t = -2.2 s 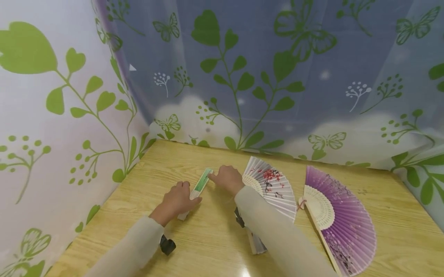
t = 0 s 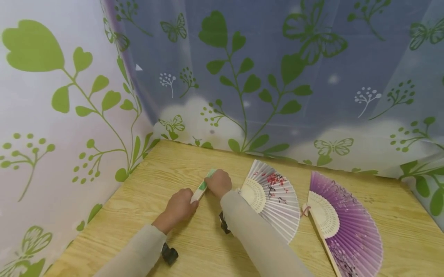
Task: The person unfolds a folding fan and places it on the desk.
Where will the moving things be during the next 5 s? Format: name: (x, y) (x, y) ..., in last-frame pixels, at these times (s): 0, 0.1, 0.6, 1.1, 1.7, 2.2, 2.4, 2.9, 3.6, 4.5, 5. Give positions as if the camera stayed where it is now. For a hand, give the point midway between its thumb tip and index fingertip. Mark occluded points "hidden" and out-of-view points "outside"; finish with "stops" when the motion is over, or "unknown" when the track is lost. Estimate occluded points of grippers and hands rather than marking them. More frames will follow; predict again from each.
green folding fan: (198, 194) (199, 192) (203, 182) (209, 178) (224, 178) (232, 183) (234, 186) (236, 188) (238, 175) (232, 170) (228, 169)
left hand: (196, 199) (197, 198) (201, 191) (209, 187) (221, 185) (230, 188) (231, 191) (232, 193) (227, 188) (219, 182) (215, 180)
right hand: (210, 179) (210, 178) (211, 168) (215, 162) (230, 161) (238, 166) (240, 169) (244, 173) (250, 173) (250, 179) (250, 182)

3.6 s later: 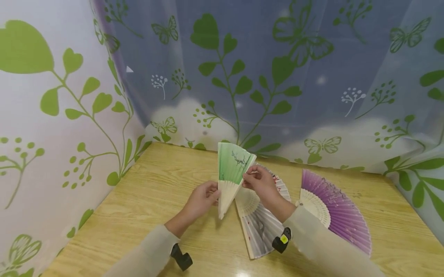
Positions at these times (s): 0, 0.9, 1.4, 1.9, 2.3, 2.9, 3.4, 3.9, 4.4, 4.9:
green folding fan: (232, 175) (225, 170) (222, 170) (221, 167) (218, 163) (214, 160) (212, 162) (205, 165) (199, 169) (195, 179)
left hand: (222, 188) (213, 182) (210, 181) (207, 177) (203, 174) (197, 170) (191, 167) (182, 164) (175, 162) (173, 167)
right hand: (243, 173) (244, 178) (244, 182) (246, 183) (246, 185) (243, 190) (235, 197) (219, 207) (200, 210) (185, 218)

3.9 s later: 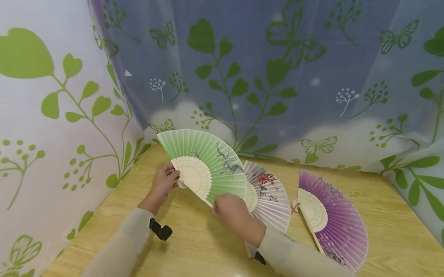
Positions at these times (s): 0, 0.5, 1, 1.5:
green folding fan: (203, 166) (197, 170) (193, 180) (191, 190)
left hand: (180, 165) (174, 163) (171, 169) (172, 177)
right hand: (217, 207) (199, 211) (183, 218) (177, 223)

